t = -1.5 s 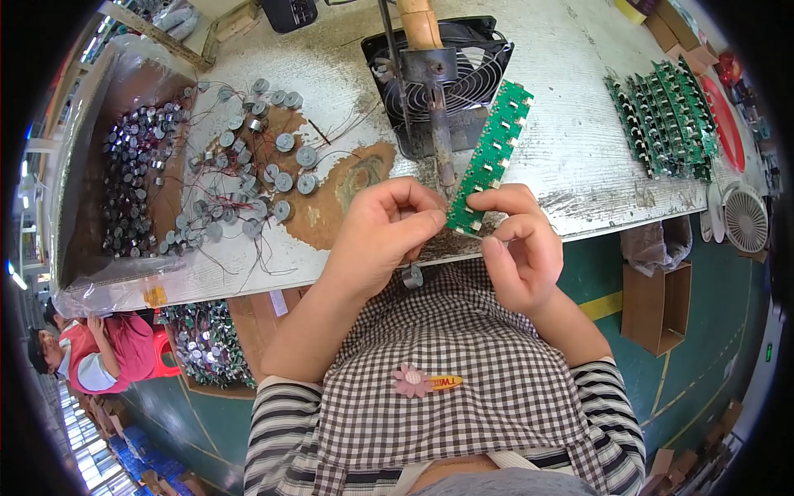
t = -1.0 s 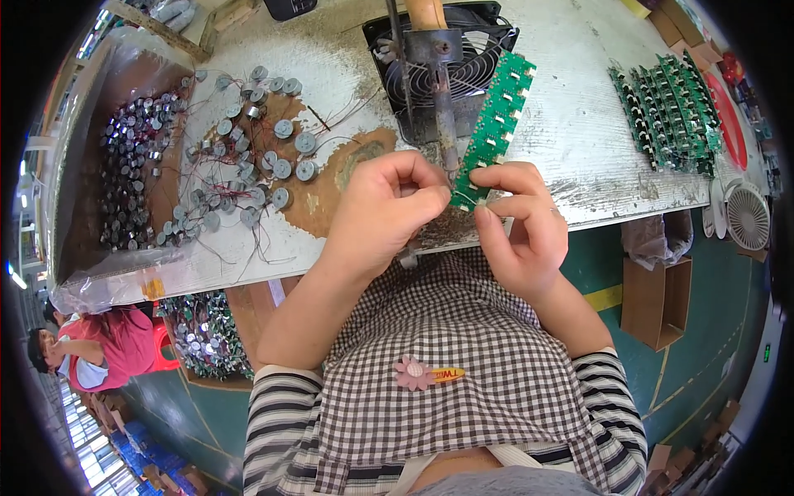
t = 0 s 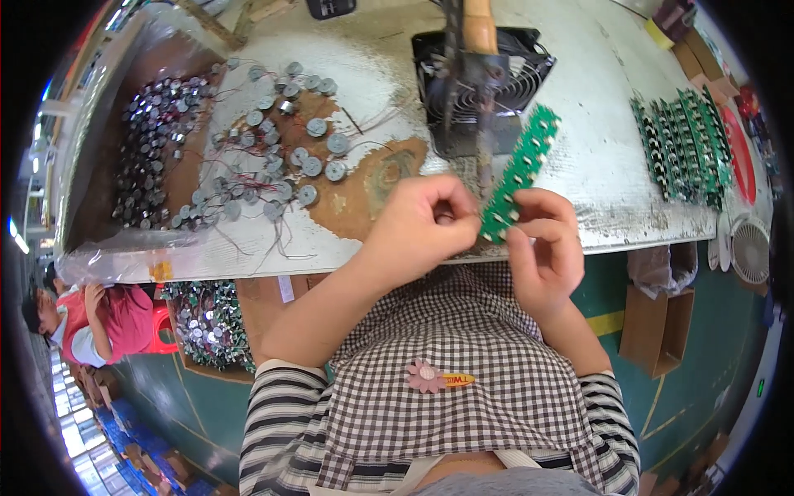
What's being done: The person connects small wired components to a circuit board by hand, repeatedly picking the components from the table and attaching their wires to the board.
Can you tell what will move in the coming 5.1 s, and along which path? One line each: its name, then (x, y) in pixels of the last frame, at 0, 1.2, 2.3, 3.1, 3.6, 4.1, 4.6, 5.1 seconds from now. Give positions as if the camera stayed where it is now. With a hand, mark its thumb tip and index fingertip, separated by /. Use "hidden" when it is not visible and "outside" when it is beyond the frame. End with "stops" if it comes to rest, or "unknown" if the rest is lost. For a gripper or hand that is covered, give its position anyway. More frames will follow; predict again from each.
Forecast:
green circuit board strip: (520, 174) (518, 185) (509, 181) (521, 165) (515, 179) (513, 178) (502, 198) (501, 191)
small round wired motor: hidden hidden (416, 272) hidden hidden hidden (405, 175) (405, 175)
left hand: (480, 225)/(470, 221) (313, 139)/(309, 138) (449, 209)/(447, 212) (466, 198)/(462, 202) (468, 210)/(463, 209) (467, 210)/(459, 211) (365, 152)/(358, 126) (360, 163)/(327, 157)
right hand: (508, 228)/(522, 228) (526, 212)/(528, 215) (499, 225)/(511, 225) (501, 218)/(513, 219) (500, 231)/(515, 230) (495, 226)/(506, 228) (518, 212)/(521, 216) (521, 199)/(524, 205)

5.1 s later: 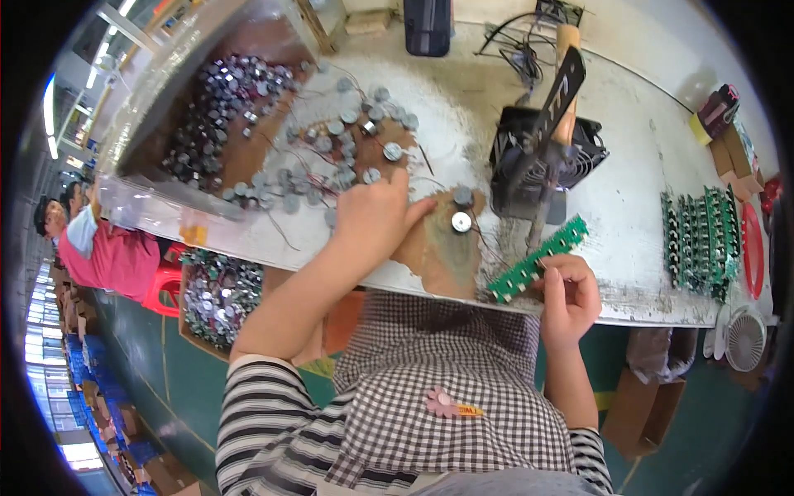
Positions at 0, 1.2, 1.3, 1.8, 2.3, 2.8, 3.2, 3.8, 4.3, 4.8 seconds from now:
thin solder wire: hidden hidden hidden (525, 279) (525, 278) (525, 277) (526, 272) (524, 275) (522, 278) (548, 269)
left hand: (423, 206)/(397, 193) (472, 261)/(471, 263) (481, 265)/(480, 265) (496, 266)/(493, 262) (468, 240)/(462, 242) (502, 267)/(497, 264) (511, 263)/(503, 266) (511, 276)/(506, 272) (508, 274)/(502, 271) (509, 281)/(507, 275)
right hand: (552, 270)/(554, 276) (530, 281)/(535, 281) (528, 281)/(533, 281) (534, 286)/(543, 289) (539, 284)/(547, 286) (533, 286)/(541, 288) (534, 280)/(543, 283) (534, 292)/(543, 293) (529, 286)/(537, 288) (550, 277)/(556, 276)

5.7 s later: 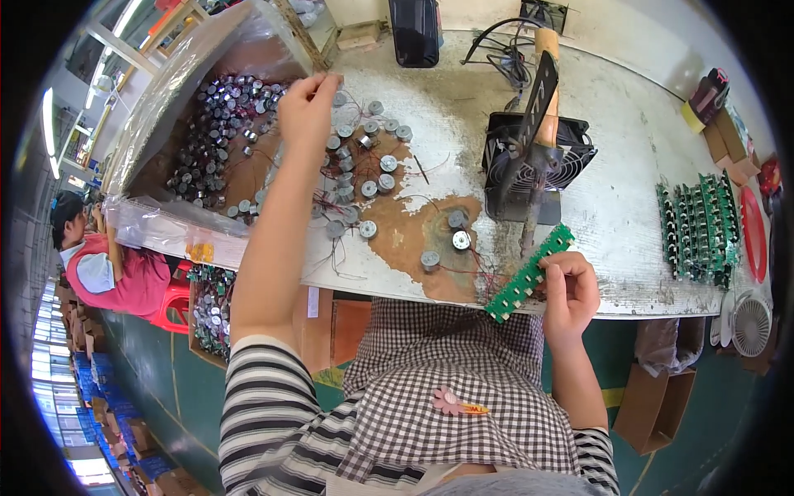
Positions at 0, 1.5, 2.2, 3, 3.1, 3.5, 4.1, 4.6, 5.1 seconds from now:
green circuit board strip: (530, 273) (531, 256) (527, 265) (523, 278) (519, 280) stops
small round wired motor: hidden hidden hidden (451, 182) (479, 203) stops
left hand: (332, 78)/(332, 80) (506, 263)/(502, 261) (507, 263)/(501, 262) (457, 186)/(449, 160) (395, 128)/(385, 121) (413, 118)/(386, 122) (391, 120)/(369, 125) (368, 129)/(365, 130) (458, 276)/(459, 272)
right hand: (553, 267)/(553, 271) (532, 270)/(539, 271) (532, 276)/(539, 274) (552, 270)/(554, 271) (553, 274)/(554, 277) (551, 266)/(553, 267) (548, 266)/(552, 269) (545, 267)/(550, 270) (530, 272)/(541, 276)

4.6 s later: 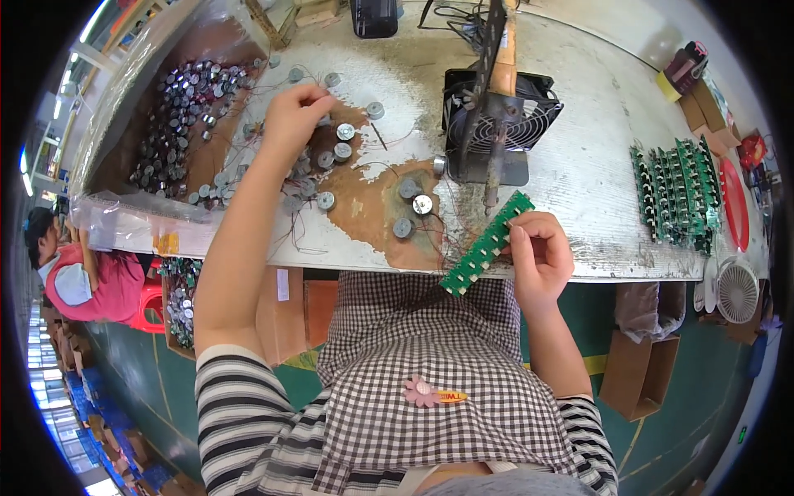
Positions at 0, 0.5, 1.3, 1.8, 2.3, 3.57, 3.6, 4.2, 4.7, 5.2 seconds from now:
green circuit board strip: (486, 244) (486, 238) (483, 243) (492, 233) (485, 246) (474, 249) (470, 248) (479, 254) (478, 250) (471, 249)
small round wired motor: hidden (397, 292) (432, 238) hidden hidden (427, 182) stops
thin solder wire: hidden hidden (496, 244) (491, 228) (494, 240) hidden hidden hidden hidden hidden
left hand: (327, 102)/(324, 103) (422, 243)/(424, 239) (471, 237)/(464, 234) (476, 225)/(469, 225) (476, 228)/(469, 231) (358, 114)/(352, 112) (357, 113)/(350, 111) (358, 116)/(355, 109) (357, 162)/(359, 161) (445, 224)/(445, 219)
right hand: (515, 230)/(521, 233) (499, 236)/(512, 239) (502, 250)/(512, 249) (499, 241)/(508, 235) (502, 249)/(511, 249) (520, 227)/(521, 230) (519, 225)/(521, 229) (525, 228)/(526, 232) (514, 231)/(520, 234) (504, 236)/(513, 237)

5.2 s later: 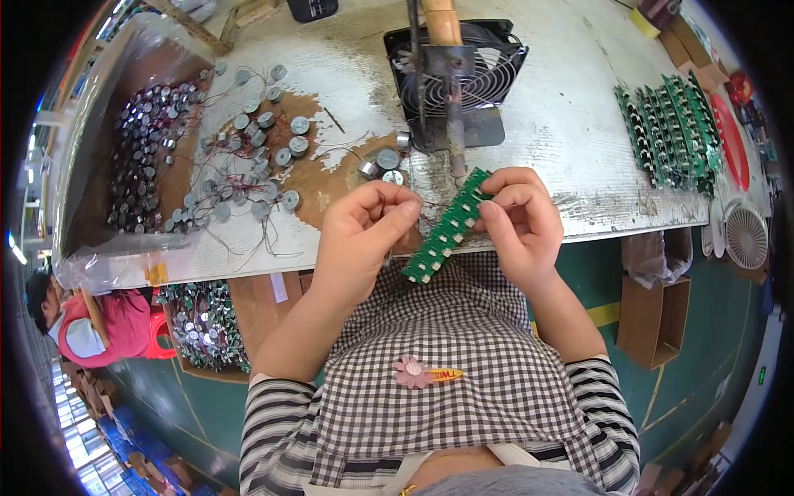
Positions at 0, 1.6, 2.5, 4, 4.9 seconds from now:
left hand: (413, 204)/(414, 197) (445, 203)/(440, 204) (446, 209)/(439, 209) (275, 124)/(277, 112) (386, 202)/(393, 198)
right hand: (483, 205)/(494, 204) (475, 217)/(484, 213) (474, 215)/(480, 213) (502, 201)/(505, 201) (482, 205)/(483, 204)

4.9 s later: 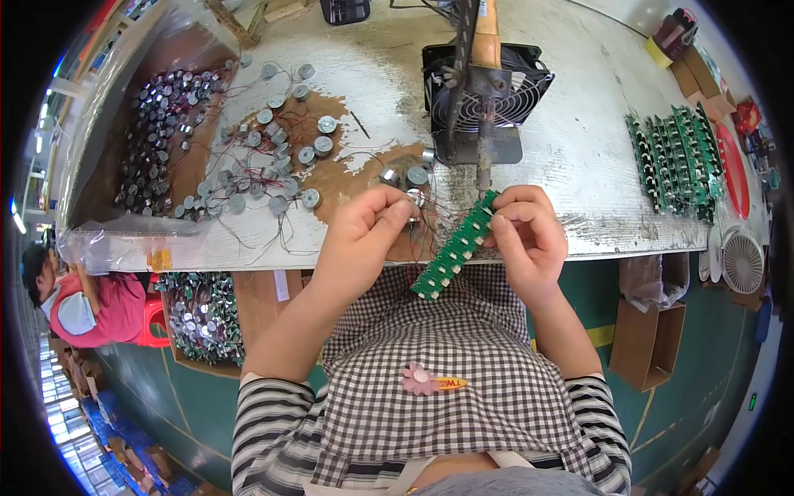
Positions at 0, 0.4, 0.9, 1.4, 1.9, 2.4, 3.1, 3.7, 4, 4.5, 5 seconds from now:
green circuit board strip: (457, 244) (458, 245) (458, 247) (455, 249) (453, 251) (455, 252) (460, 260) (457, 259) (453, 266) (456, 268) (411, 290)
small round wired motor: hidden (377, 231) (341, 210) (385, 237) hidden hidden (431, 231) (421, 228) (416, 227) (407, 225) hidden
left hand: (409, 207)/(414, 205) (375, 193)/(380, 180) (312, 160)/(314, 157) (374, 182)/(396, 176) (447, 222)/(442, 225) (464, 216)/(459, 215) (465, 224)/(459, 223) (468, 209)/(460, 210) (468, 219)/(457, 217) (411, 294)/(429, 278) (375, 254)/(381, 249)
right hand: (499, 218)/(500, 218) (496, 220)/(500, 220) (501, 218)/(504, 220) (496, 219)/(496, 219) (497, 228)/(503, 229) (495, 229)/(501, 231) (497, 231)/(507, 232) (488, 225)/(499, 225) (485, 234)/(497, 231) (505, 227)/(512, 222) (425, 262)/(416, 246)

